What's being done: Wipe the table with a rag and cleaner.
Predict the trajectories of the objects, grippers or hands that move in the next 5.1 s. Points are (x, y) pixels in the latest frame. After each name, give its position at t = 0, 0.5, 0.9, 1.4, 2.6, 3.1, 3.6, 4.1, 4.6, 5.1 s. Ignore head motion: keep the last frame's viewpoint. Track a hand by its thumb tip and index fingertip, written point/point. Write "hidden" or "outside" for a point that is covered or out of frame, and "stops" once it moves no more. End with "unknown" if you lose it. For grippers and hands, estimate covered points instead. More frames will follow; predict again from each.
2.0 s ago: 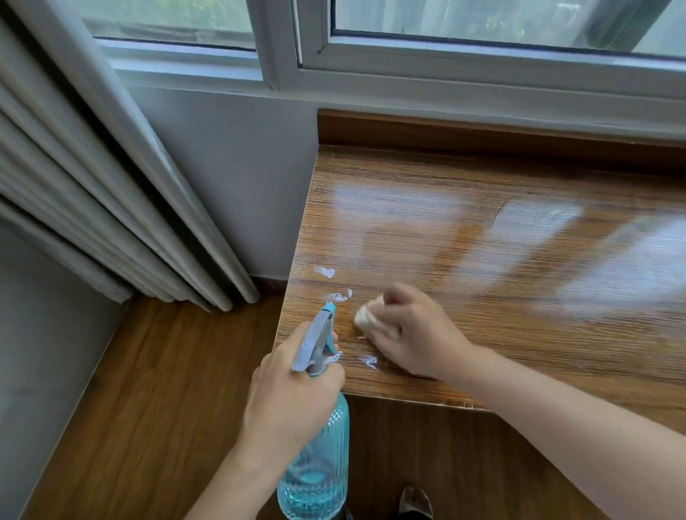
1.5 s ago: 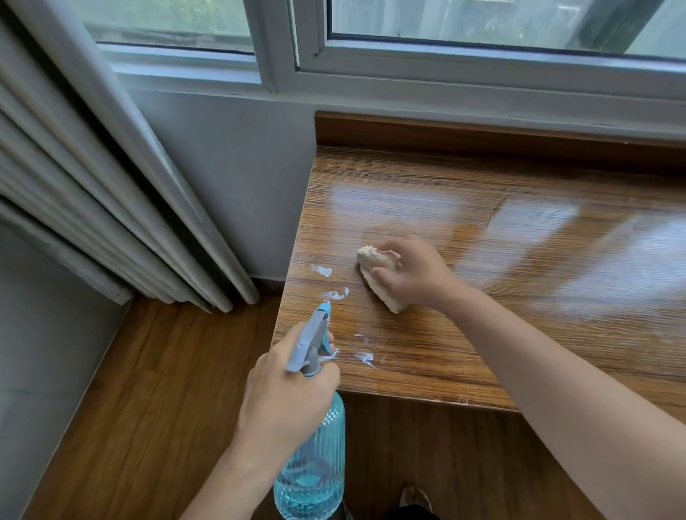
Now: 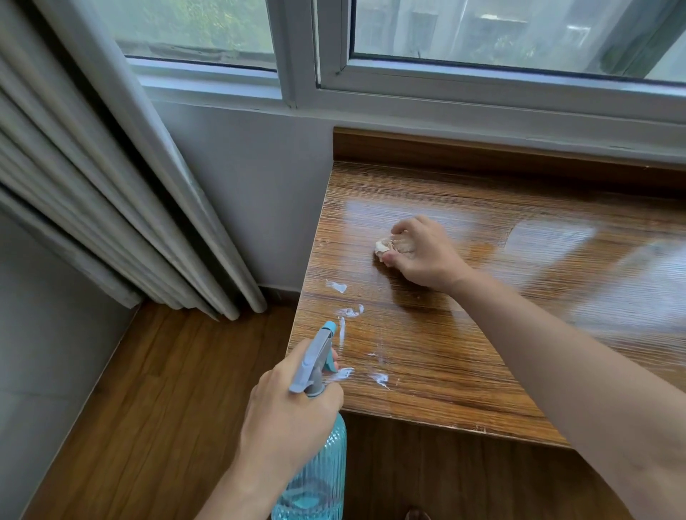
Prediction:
teal spray bottle: (315, 456) (327, 461) (325, 465) (327, 483) outside outside outside outside outside outside
cream cleaning rag: (390, 249) (375, 327) (371, 275) (379, 297) (385, 378) (371, 413) (397, 346) (396, 332) (391, 356) (397, 321)
left hand: (327, 384)/(338, 352) (337, 391)/(348, 360) (336, 389)/(345, 360) (334, 401)/(343, 372) (354, 438)/(358, 422) (341, 445)/(348, 427) (323, 443)/(329, 420) (322, 437)/(329, 413) (321, 432)/(325, 412) (329, 445)/(338, 425)
right hand: (383, 255)/(393, 235) (375, 337)/(378, 317) (378, 277)/(378, 267) (389, 299)/(386, 290) (395, 389)/(386, 381) (383, 422)/(369, 413) (416, 312)/(413, 319) (412, 338)/(415, 346) (395, 361)/(394, 332) (406, 331)/(401, 296)

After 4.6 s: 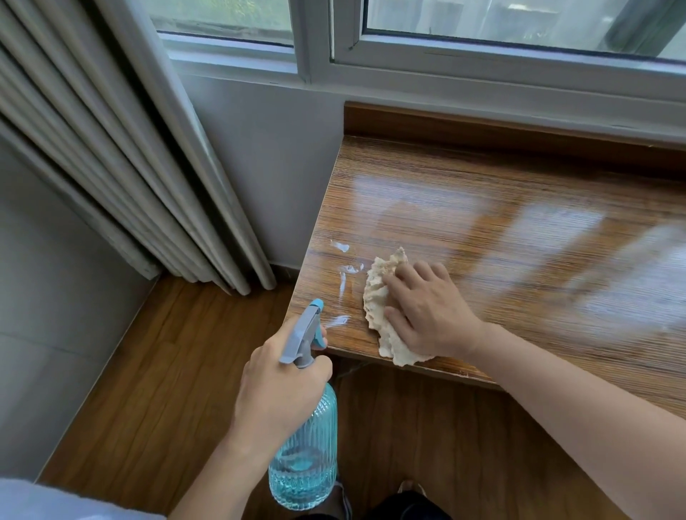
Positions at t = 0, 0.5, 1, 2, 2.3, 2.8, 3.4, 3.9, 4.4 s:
teal spray bottle: (307, 427) (314, 437) (317, 394) (286, 397) (285, 399) (290, 410) (277, 411) (270, 424) (275, 435)
cream cleaning rag: (386, 307) (394, 279) (394, 290) (344, 224) (336, 273) (334, 307) (332, 264) (333, 290) (332, 289)
left hand: (317, 357)/(321, 338) (325, 370)/(333, 352) (323, 321)/(318, 301) (296, 342)/(301, 328) (296, 337)/(298, 323) (294, 351)/(295, 339) (282, 351)/(288, 335) (274, 353)/(278, 336) (275, 364)/(278, 347)
right hand: (389, 310)/(390, 287) (401, 287)/(399, 256) (398, 305)/(401, 292) (343, 230)/(339, 232) (346, 291)/(331, 273) (336, 320)/(327, 285) (329, 297)/(322, 274) (336, 321)/(323, 301) (332, 320)/(319, 301)

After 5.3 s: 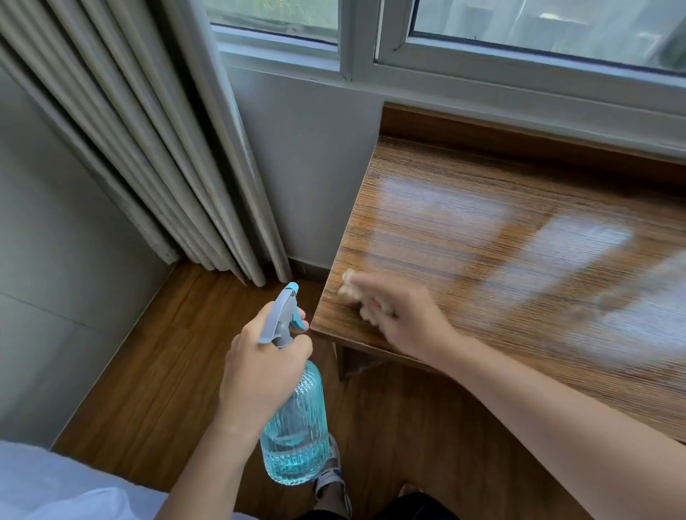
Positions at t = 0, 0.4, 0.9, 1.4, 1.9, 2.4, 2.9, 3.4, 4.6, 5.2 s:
teal spray bottle: (297, 407) (301, 401) (353, 351) (491, 314) (660, 287) outside outside outside outside outside
cream cleaning rag: (356, 293) (348, 315) (453, 280) (581, 285) outside outside outside outside outside outside
left hand: (297, 338)/(294, 313) (301, 330)/(292, 301) (362, 289)/(370, 266) (521, 262)/(541, 231) outside outside outside outside outside outside
right hand: (368, 307)/(352, 277) (358, 337)/(339, 319) (458, 293)/(457, 257) (600, 287)/(606, 262) outside outside outside outside outside outside

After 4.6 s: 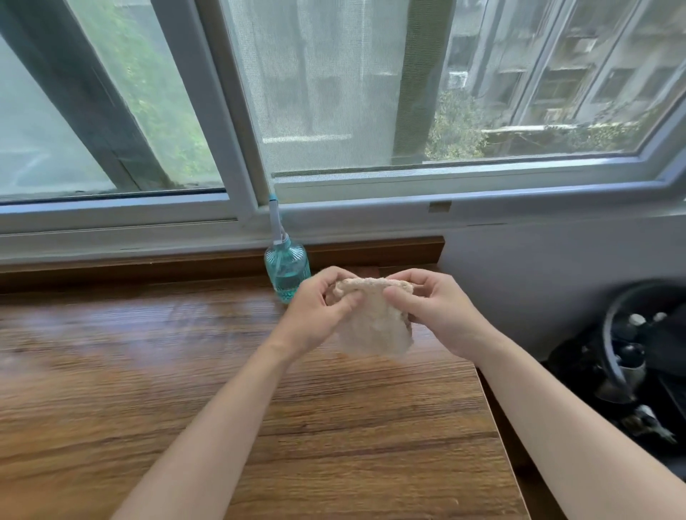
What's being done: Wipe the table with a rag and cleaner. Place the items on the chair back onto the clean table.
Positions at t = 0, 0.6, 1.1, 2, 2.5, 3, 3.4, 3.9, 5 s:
cream cleaning rag: (373, 314) (408, 332) (414, 282) stops
gray drawstring pouch: (670, 341) (670, 341) (670, 341) (670, 341) (670, 341) (670, 341) (670, 341) (670, 341) outside
left hand: (361, 295)/(360, 288) (383, 320)/(371, 296) (412, 300)/(401, 269) (427, 304)/(418, 297) (593, 406)/(578, 379) outside outside outside outside
right hand: (386, 292)/(382, 287) (434, 294)/(432, 297) (425, 297)/(425, 272) (477, 312)/(482, 299) (623, 436)/(632, 423) outside outside outside outside

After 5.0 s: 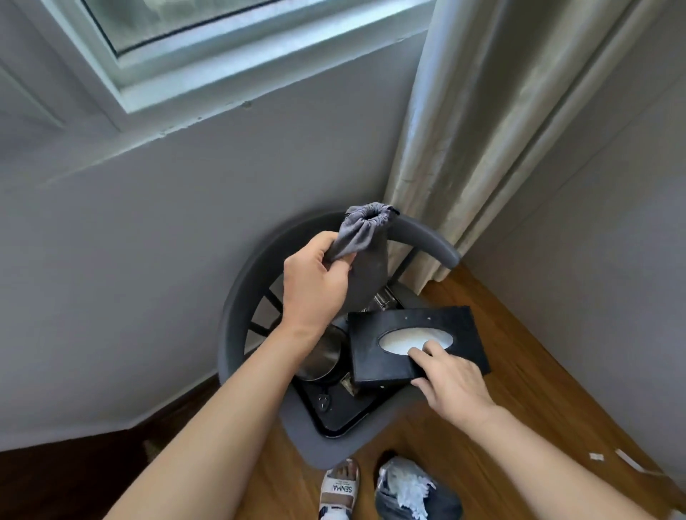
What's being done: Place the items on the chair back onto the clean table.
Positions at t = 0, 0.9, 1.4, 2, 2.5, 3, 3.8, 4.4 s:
black tissue box: (416, 344) outside hidden hidden hidden hidden hidden hidden

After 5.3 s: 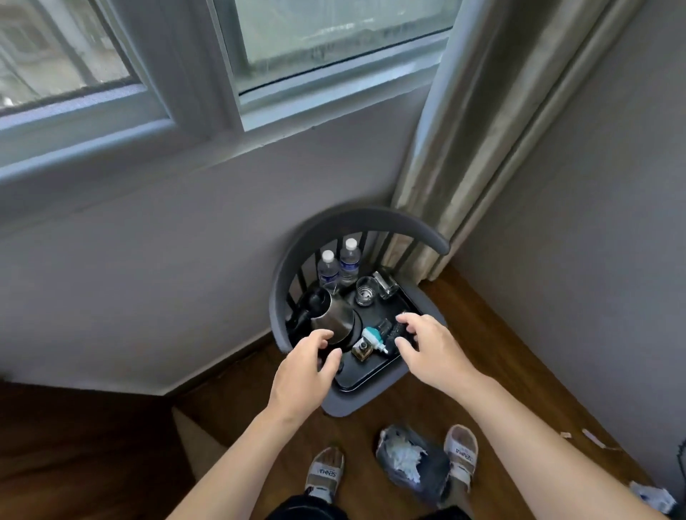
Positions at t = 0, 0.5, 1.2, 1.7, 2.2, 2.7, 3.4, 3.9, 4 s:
black tray with kettle, glasses and small items: (362, 328) (362, 328) (365, 333) (365, 332) (375, 334) (418, 340) outside hidden hidden
left hand: (338, 350)/(333, 331) (351, 355)/(335, 352) (344, 347)/(314, 340) (349, 339)/(303, 329) (359, 343)/(308, 329) (387, 357)/(315, 342) unknown
right hand: (398, 338)/(397, 316) (415, 317)/(413, 304) (389, 315)/(394, 295) (388, 313)/(396, 283) (398, 321)/(404, 281) (452, 315)/(450, 251) outside/(269, 389) unknown

